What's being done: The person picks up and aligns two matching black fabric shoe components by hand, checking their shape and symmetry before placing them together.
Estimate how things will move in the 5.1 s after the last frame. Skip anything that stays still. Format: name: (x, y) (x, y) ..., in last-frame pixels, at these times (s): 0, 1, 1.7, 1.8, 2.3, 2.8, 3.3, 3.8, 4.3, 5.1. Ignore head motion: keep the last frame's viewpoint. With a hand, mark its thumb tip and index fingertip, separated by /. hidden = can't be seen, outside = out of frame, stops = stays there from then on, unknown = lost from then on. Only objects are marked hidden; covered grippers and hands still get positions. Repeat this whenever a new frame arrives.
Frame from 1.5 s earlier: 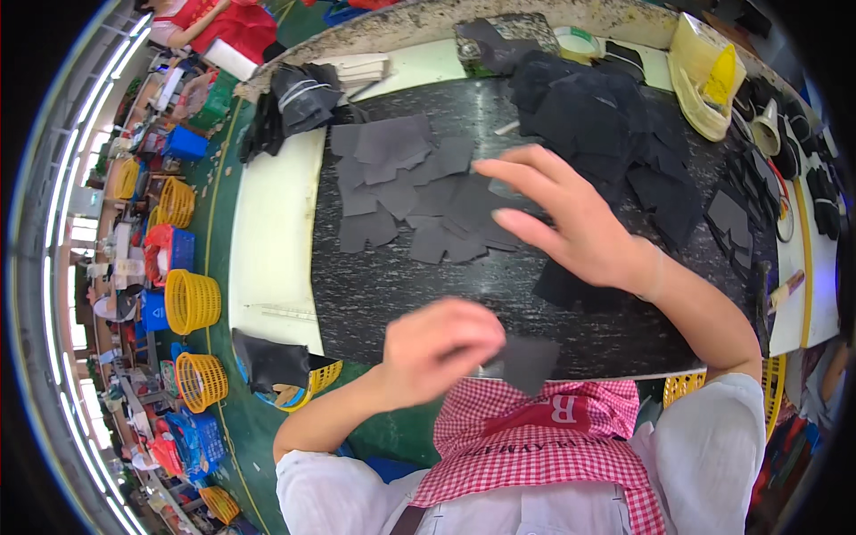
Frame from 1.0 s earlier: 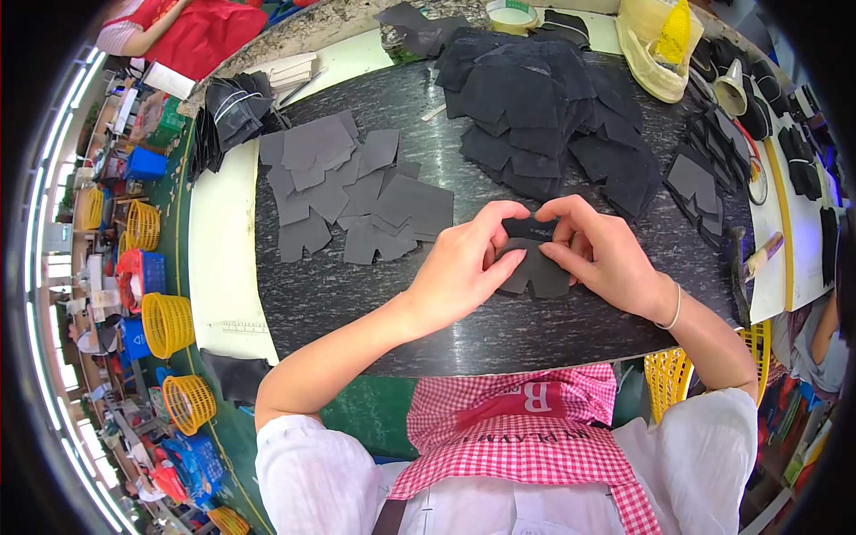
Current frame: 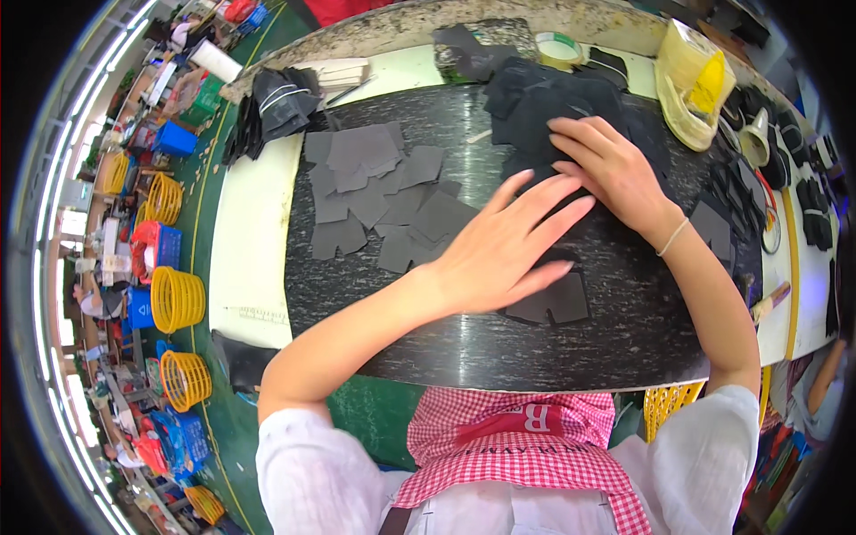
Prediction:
grey notched fabric piece: (444, 217) (444, 217) (444, 217) (448, 242) (609, 275) (570, 268) (568, 278) hidden hidden hidden
black rounded shoe component: (613, 229) (538, 266) (551, 267) (551, 267) (551, 267) (551, 267) (551, 267) (551, 267) (551, 267) hidden
black rounded shoe component: hidden hidden hidden hidden hidden (648, 208) (648, 208) (632, 197) (635, 239) (545, 293)
left hand: (561, 273)/(589, 209) (420, 235)/(418, 214) (421, 258)/(421, 245) (423, 258)/(422, 246) (404, 249)/(397, 226) (542, 276)/(556, 209) (539, 275)/(548, 260) (549, 377)/(585, 306) (585, 325)/(625, 290) (427, 257)/(404, 204)
right hand: (566, 165)/(563, 146) (550, 286)/(545, 261) (447, 231)/(440, 219) (441, 231)/(437, 222) (574, 221)/(565, 199) (584, 277)/(583, 231) (616, 268)/(608, 231) (656, 249)/(642, 226) (679, 210)/(664, 191) (457, 223)/(446, 205)

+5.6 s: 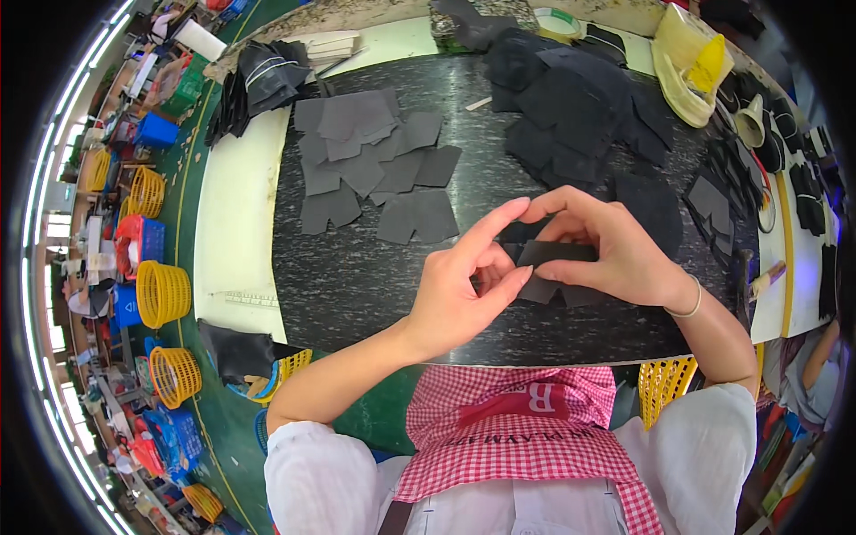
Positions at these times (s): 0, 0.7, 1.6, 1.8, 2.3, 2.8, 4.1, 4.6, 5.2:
grey notched fabric piece: (555, 265) (519, 283) hidden hidden hidden hidden hidden hidden hidden
grey notched fabric piece: (417, 217) (417, 217) (417, 217) (417, 217) (427, 246) (564, 329) (537, 328) hidden hidden
grey notched fabric piece: (357, 120) (357, 120) (357, 120) (357, 120) (357, 120) (357, 120) (357, 120) (365, 130) (443, 170)
black rounded shoe component: (523, 237) (504, 244) hidden hidden hidden hidden hidden hidden hidden
black rounded shoe component: (650, 207) (650, 207) (635, 199) (638, 205) (564, 312) (560, 283) hidden hidden hidden
black rounded shoe component: hidden hidden hidden hidden (655, 219) (655, 219) (554, 299) (561, 297) (561, 297)
left hand: (518, 279)/(515, 200) (484, 261)/(468, 264) (599, 265)/(631, 228) (620, 305)/(652, 271) (430, 243)/(426, 217) (531, 325)/(540, 266) (574, 209)/(593, 172) (381, 155)/(333, 96) (388, 155)/(371, 123)
right hand: (549, 270)/(542, 226) (513, 322)/(507, 244) (635, 257)/(634, 230) (706, 198)/(694, 188) (591, 308)/(585, 280) (579, 310)/(569, 290) (604, 345)/(593, 314) (370, 124)/(369, 106) (445, 91)/(431, 70)

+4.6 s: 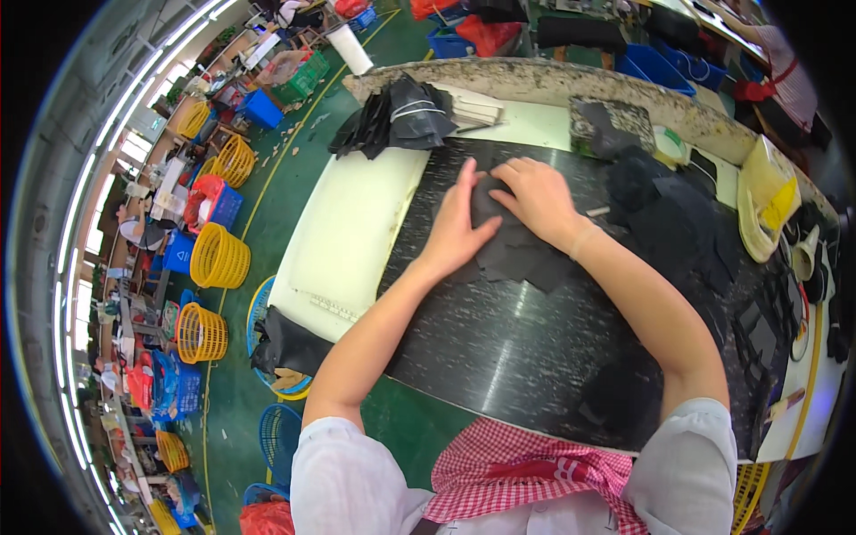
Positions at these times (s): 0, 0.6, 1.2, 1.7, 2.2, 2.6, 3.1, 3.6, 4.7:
grey notched fabric piece: (492, 198) (557, 259) (632, 347) (609, 399) (614, 402) (618, 404) hidden hidden hidden
grey notched fabric piece: hidden hidden hidden (512, 205) (512, 205) (512, 205) (512, 205) (512, 205) (590, 241)
black rounded shoe component: (701, 336) (701, 336) (701, 336) (701, 336) (700, 326) (741, 313) (616, 395) stops
left hand: (498, 224)/(472, 156) (506, 227)/(497, 192) (515, 245)/(525, 205) (595, 389)/(627, 335) (580, 442)/(630, 412) (683, 380)/(699, 350) (491, 224)/(481, 171) (500, 239)/(479, 174) (558, 242)/(557, 226)
right hand: (499, 194)/(503, 177) (580, 196)/(573, 173) (645, 337)/(636, 320) (619, 409)/(630, 379) (689, 363)/(697, 340) (758, 320)/(747, 306) (582, 269)/(580, 242) (513, 190)/(514, 182) (595, 227)/(597, 197)

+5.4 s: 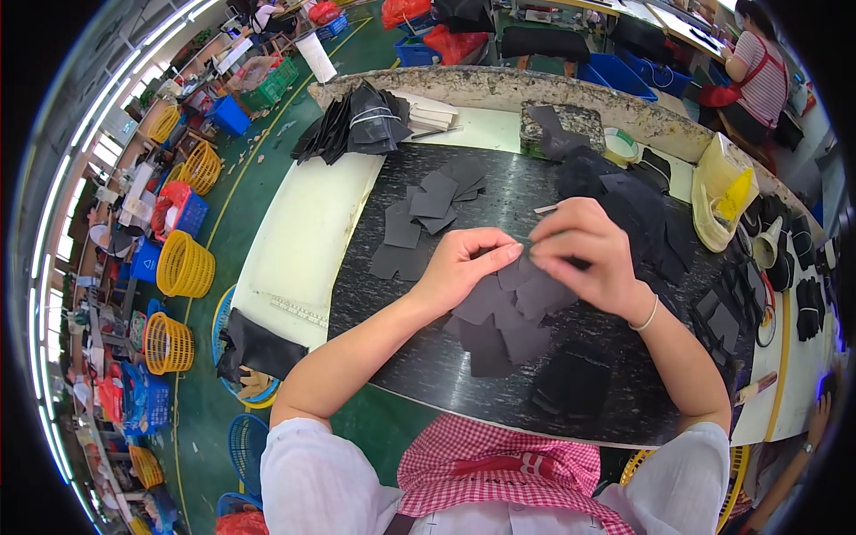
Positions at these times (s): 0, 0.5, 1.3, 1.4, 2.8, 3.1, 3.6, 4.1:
grey notched fabric piece: (540, 281) (604, 370) (577, 386) (577, 386) hidden hidden hidden hidden
grey notched fabric piece: hidden hidden (470, 229) (470, 229) (531, 175) (581, 275) (582, 380) (596, 384)
left hand: (514, 251)/(515, 258) (463, 227)/(448, 174) (541, 394)/(576, 369) (541, 399)/(580, 370) (447, 272)/(444, 255) (553, 301)/(562, 275) (552, 379)/(574, 340) (597, 364)/(610, 347)
right hand: (541, 262)/(543, 253) (575, 370)/(570, 321) (625, 372)/(628, 358) (639, 360)/(643, 341) (558, 189)/(547, 193) (602, 323)/(590, 295) (596, 379)/(606, 360) (642, 338)/(646, 318)

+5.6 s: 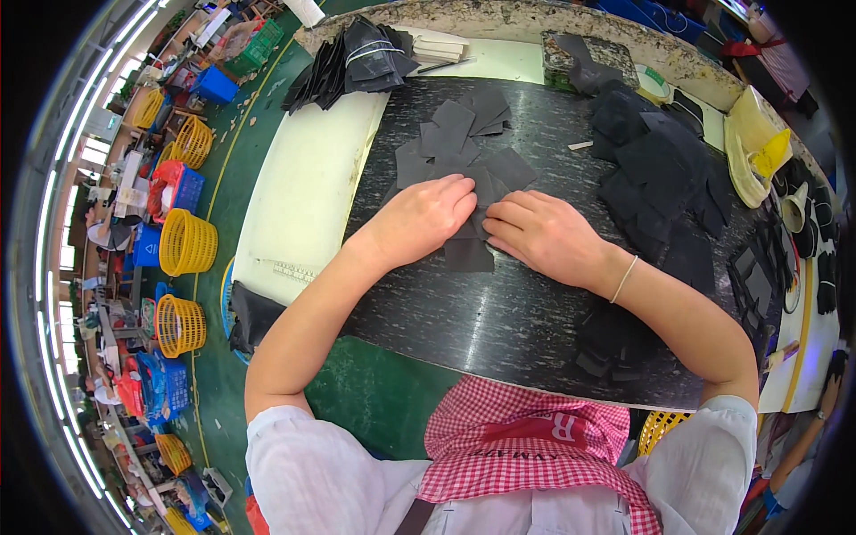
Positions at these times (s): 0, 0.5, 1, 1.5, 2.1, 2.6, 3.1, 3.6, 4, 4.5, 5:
grey notched fabric piece: (480, 198) (480, 198) (480, 198) (501, 207) (627, 327) (612, 320) hidden hidden hidden hidden hidden
grey notched fabric piece: hidden hidden hidden hidden (516, 213) (516, 213) (516, 213) (516, 213) (486, 218) (620, 303) (615, 317)
black rounded shoe component: (689, 258) (689, 258) (689, 258) (689, 258) (689, 258) (689, 258) (689, 258) (692, 277) (643, 305) (617, 339) (617, 339)
left hand: (457, 214)/(468, 198) (463, 212)/(466, 197) (460, 209)/(467, 196) (357, 135)/(359, 121) (591, 337)/(623, 279) (567, 336)/(585, 324) (578, 311)/(580, 311) (576, 323)/(575, 315) (473, 216)/(464, 200) (579, 324)/(577, 236) (575, 323)/(589, 301)
right hand: (497, 243)/(492, 226) (507, 244)/(501, 227) (509, 254)/(490, 235) (525, 220)/(506, 221) (639, 336)/(647, 301) (617, 343)/(630, 299) (674, 363)/(679, 334) (660, 323)/(660, 300) (639, 329)/(637, 311) (629, 308)/(623, 289) (610, 315)/(617, 286)

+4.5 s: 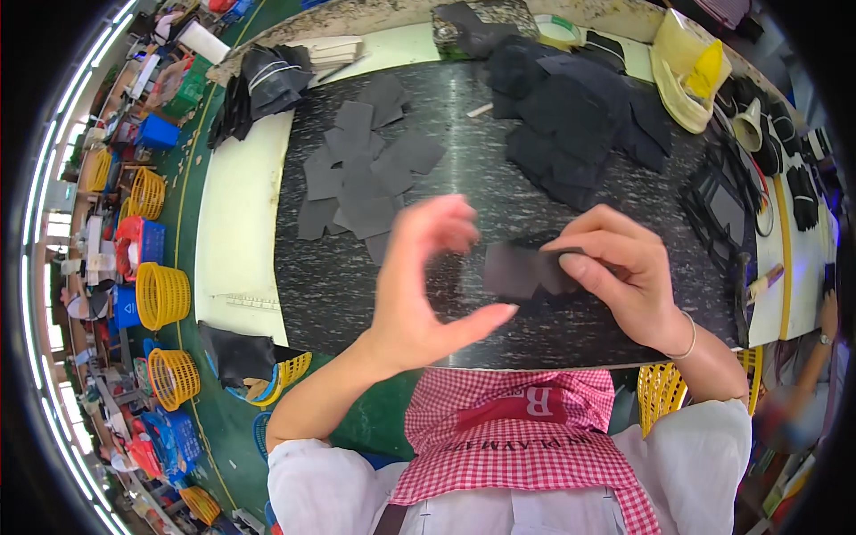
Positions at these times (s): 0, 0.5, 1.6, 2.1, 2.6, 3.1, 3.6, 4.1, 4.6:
grey notched fabric piece: (528, 270) (549, 283) hidden (573, 290) (573, 290) hidden hidden hidden hidden
grey notched fabric piece: hidden (368, 207) hidden (381, 206) (398, 202) (412, 223) (458, 205) (407, 265) (504, 271)
left hand: (505, 299)/(477, 206) (516, 296)/(524, 270) (402, 208)/(403, 181) (381, 241)/(345, 170) (364, 204)/(352, 180) (364, 178)/(361, 174) (432, 221)/(443, 156) (406, 196)/(413, 213) (485, 294)/(456, 287)
right hand: (559, 271)/(545, 251) (553, 279)/(552, 248) (524, 308)/(531, 260) (391, 187)/(373, 174) (383, 190)/(373, 179) (464, 242)/(457, 232) (501, 228)/(485, 226) (489, 251)/(453, 250) (533, 261)/(524, 241)

